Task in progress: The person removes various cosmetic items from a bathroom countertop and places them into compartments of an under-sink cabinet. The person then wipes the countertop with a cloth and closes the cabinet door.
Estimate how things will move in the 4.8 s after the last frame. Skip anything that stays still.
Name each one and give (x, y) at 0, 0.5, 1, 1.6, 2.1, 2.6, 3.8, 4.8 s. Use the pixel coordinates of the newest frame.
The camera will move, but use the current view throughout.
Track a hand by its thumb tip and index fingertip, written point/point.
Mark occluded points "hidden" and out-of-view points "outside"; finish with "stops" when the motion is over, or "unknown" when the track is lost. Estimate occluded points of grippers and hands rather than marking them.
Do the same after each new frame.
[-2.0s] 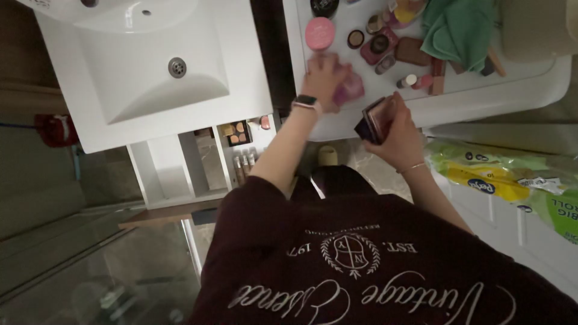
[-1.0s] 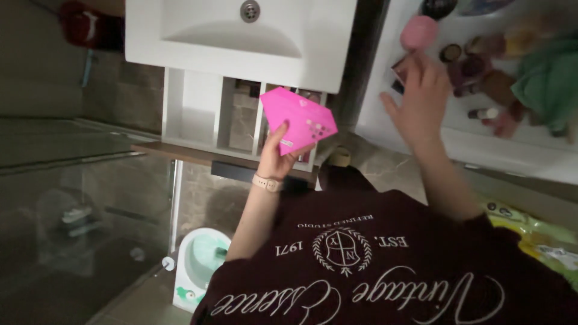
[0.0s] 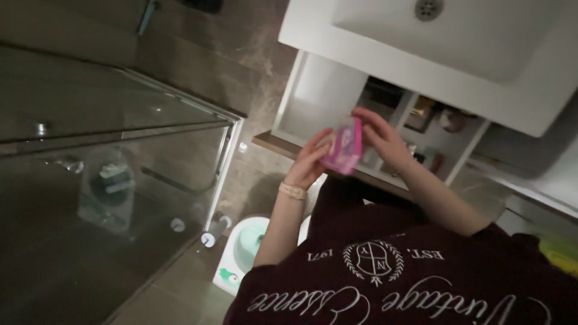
pink diamond-shaped palette: (343, 147) (342, 93) (341, 82) (350, 71) (351, 66) (329, 82) stops
clear pink blush palette: hidden hidden hidden hidden hidden hidden outside (437, 156)
left hand: (329, 147)/(328, 131) (326, 137)/(313, 114) (329, 146)/(324, 130) (328, 145)/(325, 132) (328, 144)/(327, 132) (329, 147)/(326, 132) (476, 192)/(478, 183) (359, 146)/(354, 133)
right hand: (363, 128)/(352, 113) (338, 90)/(348, 89) (339, 81)/(340, 79) (357, 68)/(366, 66) (353, 73)/(359, 71) (352, 109)/(349, 100) (552, 162)/outside (404, 164)/(431, 139)

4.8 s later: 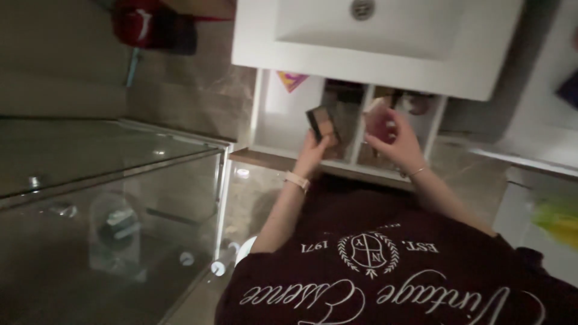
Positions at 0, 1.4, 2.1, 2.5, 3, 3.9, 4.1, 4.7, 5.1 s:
clear pink blush palette: (380, 121) (342, 135) (341, 142) (342, 148) (334, 142) (302, 125) (301, 124) (323, 141) (320, 142)
black rectangular contour palette: (322, 126) (262, 117) (261, 109) (253, 108) (279, 151) (292, 136) (292, 136) hidden hidden
left hand: (326, 137)/(320, 125) (270, 143)/(271, 144) (269, 138)/(263, 126) (270, 108)/(270, 97) (271, 146)/(270, 136) (285, 117)/(284, 108) (267, 140)/(268, 132) (281, 164)/(280, 156) (289, 165)/(289, 156)
right hand: (366, 141)/(386, 110) (333, 151)/(353, 126) (332, 157)/(353, 132) (334, 163)/(355, 136) (325, 157)/(344, 131) (303, 145)/(309, 111) (303, 144)/(306, 112) (326, 137)/(326, 133) (318, 146)/(317, 138)

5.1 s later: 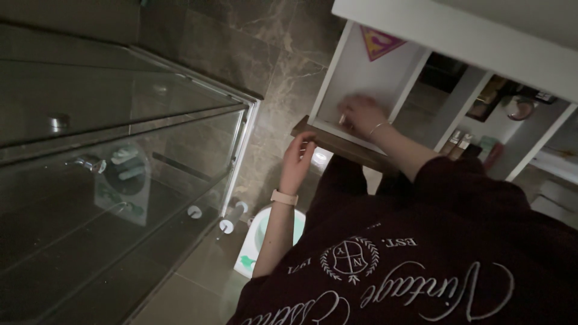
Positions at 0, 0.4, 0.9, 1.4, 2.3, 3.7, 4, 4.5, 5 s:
pink diamond-shaped palette: (380, 42) (380, 42) (380, 42) (380, 42) (380, 42) (380, 42) (380, 42) (442, 55) (438, 54)
clear pink blush palette: (350, 120) (378, 126) (431, 138) stops
dark blue palette: hidden hidden outside outside (438, 158) (392, 99) (405, 91) (405, 100) (405, 100)
black square powder compact: hidden hidden hidden hidden (401, 153) (347, 170) (351, 171) stops
left hand: (312, 143)/(314, 133) (313, 141)/(315, 133) (384, 132)/(391, 126) (494, 198)/(496, 195) (411, 153)/(398, 141) (338, 169)/(340, 167) (340, 167)/(342, 165) (343, 168)/(344, 164) (343, 172)/(345, 168)
right hand: (345, 123)/(347, 114) (342, 125)/(337, 111) (528, 156)/(540, 139) outside (441, 156)/(450, 139) (396, 87)/(397, 79) (411, 85)/(414, 77) (428, 77)/(439, 71) (439, 57)/(447, 47)

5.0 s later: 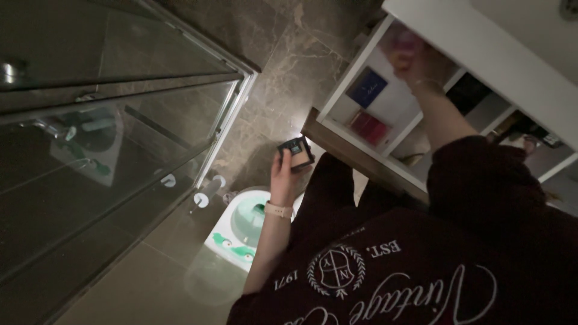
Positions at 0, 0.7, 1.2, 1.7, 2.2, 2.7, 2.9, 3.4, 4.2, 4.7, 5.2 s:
pink diamond-shaped palette: (403, 43) (395, 45) (398, 44) (365, 68) stops
dark blue palette: (367, 87) (367, 87) (367, 87) (348, 97) (370, 102) (351, 138) (344, 133) (372, 77) (376, 43) stops
black square powder compact: (296, 153) (303, 153) (302, 151) (290, 145) (315, 118) (338, 124) (336, 118) hidden hidden hidden hidden
left hand: (287, 150)/(291, 146) (295, 149)/(299, 143) (293, 146)/(298, 141) (283, 137)/(285, 135) (311, 117)/(300, 106) (349, 133)/(346, 119) (350, 125)/(337, 111) (340, 113)/(336, 98) (308, 120)/(315, 113) stops
right hand: (410, 52)/(421, 43) (400, 39)/(405, 37) (390, 65)/(413, 34) (353, 107)/(365, 81) (377, 100)/(385, 89) (355, 124)/(361, 114) (339, 149)/(351, 110) (354, 103)/(382, 65) (362, 47)/(400, 27) (378, 45)/(402, 46) (385, 52)/(387, 60)

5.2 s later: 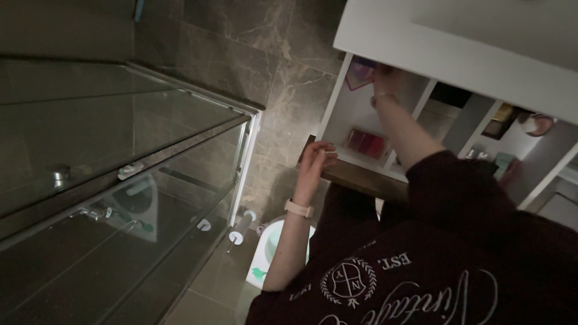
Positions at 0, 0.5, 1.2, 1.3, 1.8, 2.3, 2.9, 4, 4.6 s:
dark blue palette: (365, 62) hidden hidden hidden hidden (348, 86) stops
round pink jar: hidden hidden outside outside outside (468, 200) (375, 157) (384, 80) (379, 67)
left hand: (322, 151)/(326, 144) (325, 142)/(330, 136) (467, 178)/(472, 177) (481, 184)/(485, 181) (493, 188)/(498, 182) (448, 168)/(454, 166) (346, 174)/(341, 160) (320, 175)/(321, 165) (323, 174)/(326, 165)
right hand: (376, 62)/(381, 68) (392, 121)/(393, 113) outside outside outside (458, 216)/(473, 184) (367, 171)/(376, 136) (382, 98)/(388, 84) (375, 98)/(378, 80)

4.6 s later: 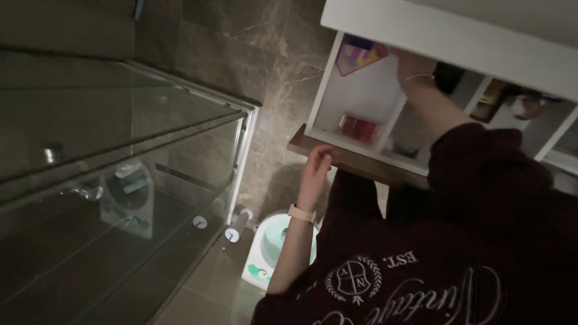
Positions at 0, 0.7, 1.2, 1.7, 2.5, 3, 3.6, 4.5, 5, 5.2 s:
round black jar lid: hidden hidden outside outside (423, 134) (449, 127) (477, 134) (482, 162) (496, 300) outside
clear powder jar with black sifter: hidden hidden hidden outside (391, 115) (386, 105) (360, 107) (355, 135) (381, 161) (388, 171)
left hand: (328, 156)/(331, 146) (397, 147)/(402, 141) (508, 184)/(508, 182) (507, 176)/(504, 163) (370, 156)/(362, 145) (368, 125)/(359, 105) (365, 129)/(368, 100) (338, 127)/(364, 113) (352, 149)/(393, 153) (367, 169)/(375, 152)
right hand: (379, 83)/(382, 64) (500, 174)/(501, 164) outside outside (399, 137)/(411, 108) (425, 133)/(446, 106) (443, 146)/(472, 122) (461, 150)/(476, 127) (487, 211)/(440, 173) (466, 222)/(440, 183)

